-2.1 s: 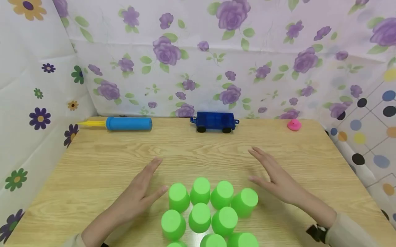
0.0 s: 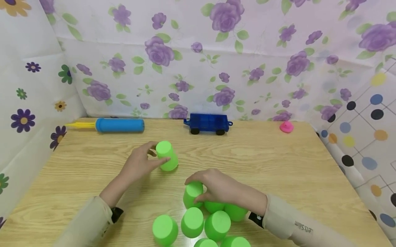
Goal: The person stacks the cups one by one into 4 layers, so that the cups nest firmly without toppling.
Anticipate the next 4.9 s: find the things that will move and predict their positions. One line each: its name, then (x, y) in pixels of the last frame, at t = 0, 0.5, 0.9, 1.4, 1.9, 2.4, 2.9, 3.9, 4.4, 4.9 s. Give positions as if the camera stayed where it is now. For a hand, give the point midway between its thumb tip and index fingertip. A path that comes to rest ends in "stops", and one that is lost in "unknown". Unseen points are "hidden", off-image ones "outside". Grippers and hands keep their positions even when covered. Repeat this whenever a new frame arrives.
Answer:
green plastic cup: (167, 156) (170, 146) stops
green plastic cup: (193, 194) (194, 194) (194, 193) (193, 193) (193, 195) (193, 177) (194, 157) (187, 147) (185, 147) (194, 150)
green plastic cup: (165, 230) (165, 230) (165, 230) (165, 230) (165, 230) (165, 230) (165, 230) (166, 229) (165, 228) (162, 200)
left hand: (165, 150) (167, 141) (168, 142) (168, 146) (158, 144) (156, 185) (164, 219) (166, 225) (164, 224) (161, 196)
right hand: (187, 191) (188, 190) (188, 191) (188, 191) (187, 190) (191, 174) (195, 153) (183, 141) (184, 140) (199, 149)

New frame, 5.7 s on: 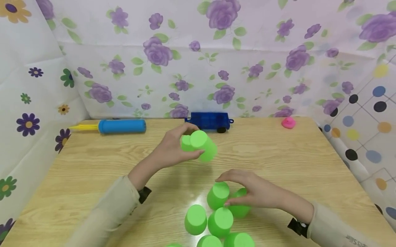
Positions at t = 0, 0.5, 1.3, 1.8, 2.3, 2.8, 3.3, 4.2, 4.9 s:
green plastic cup: (204, 146) (213, 137) (211, 142) (207, 146) stops
green plastic cup: (218, 196) (219, 195) (219, 195) (219, 195) (219, 196) (223, 179) (234, 153) (227, 146) (225, 147)
left hand: (199, 142) (209, 134) (211, 138) (208, 141) (207, 138) (180, 148) (190, 197) (196, 214) (195, 216)
right hand: (218, 191) (214, 190) (215, 191) (214, 190) (214, 191) (221, 176) (232, 150) (224, 139) (221, 140)

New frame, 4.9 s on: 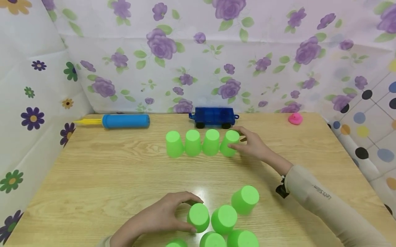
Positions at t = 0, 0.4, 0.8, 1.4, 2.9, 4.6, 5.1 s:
green plastic cup: (199, 218) (198, 215) (193, 194) (185, 157) (182, 126) stops
green plastic cup: (245, 200) (245, 200) (245, 200) (245, 200) (243, 202) (238, 172) (222, 141)
left hand: (199, 214) (198, 213) (191, 191) (180, 156) (179, 122) (179, 211) (182, 239)
right hand: (226, 137) (230, 135) (241, 140) (246, 171) (239, 198) (235, 170) (219, 138)

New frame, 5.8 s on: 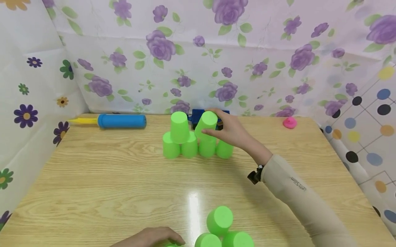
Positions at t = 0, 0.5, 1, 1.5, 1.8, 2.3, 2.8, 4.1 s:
green plastic cup: (206, 127) (198, 127) (198, 127) (199, 130) stops
green plastic cup: (173, 245) (171, 246) (172, 246) (169, 241) (171, 213) (187, 171) (214, 120) (222, 126)
left hand: (176, 246) outside outside (172, 244) (173, 211) (188, 172) (210, 117) (225, 123)
right hand: (201, 121) (195, 122) (195, 120) (209, 122) (224, 133) (227, 184) (227, 208) (223, 214)

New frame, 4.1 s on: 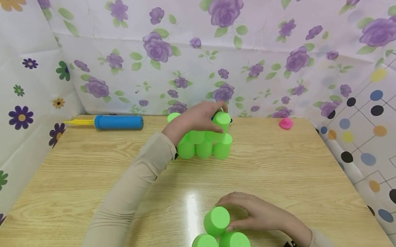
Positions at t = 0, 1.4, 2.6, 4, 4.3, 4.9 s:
green plastic cup: (217, 221) (215, 220) (223, 202) (229, 111) (214, 103) (211, 104)
left hand: (222, 124) (220, 118) (202, 240) outside stops
right hand: (219, 215) (218, 214) (222, 200) (228, 110) (213, 99) (208, 99)

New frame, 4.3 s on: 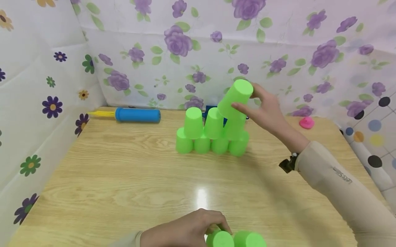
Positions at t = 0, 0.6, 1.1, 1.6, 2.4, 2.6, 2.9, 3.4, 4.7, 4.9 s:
green plastic cup: (220, 240) (220, 241) (221, 242) (213, 229) (198, 120) (197, 110) (201, 98) (202, 94) (205, 100) (204, 100)
left hand: (222, 244) (221, 242) (222, 244) (216, 227) (197, 114) (197, 103) (201, 91) (197, 84) (201, 92) (200, 93)
right hand: (233, 95) (228, 95) (226, 95) (247, 111) (258, 180) (256, 197) (254, 225) (244, 236) stops

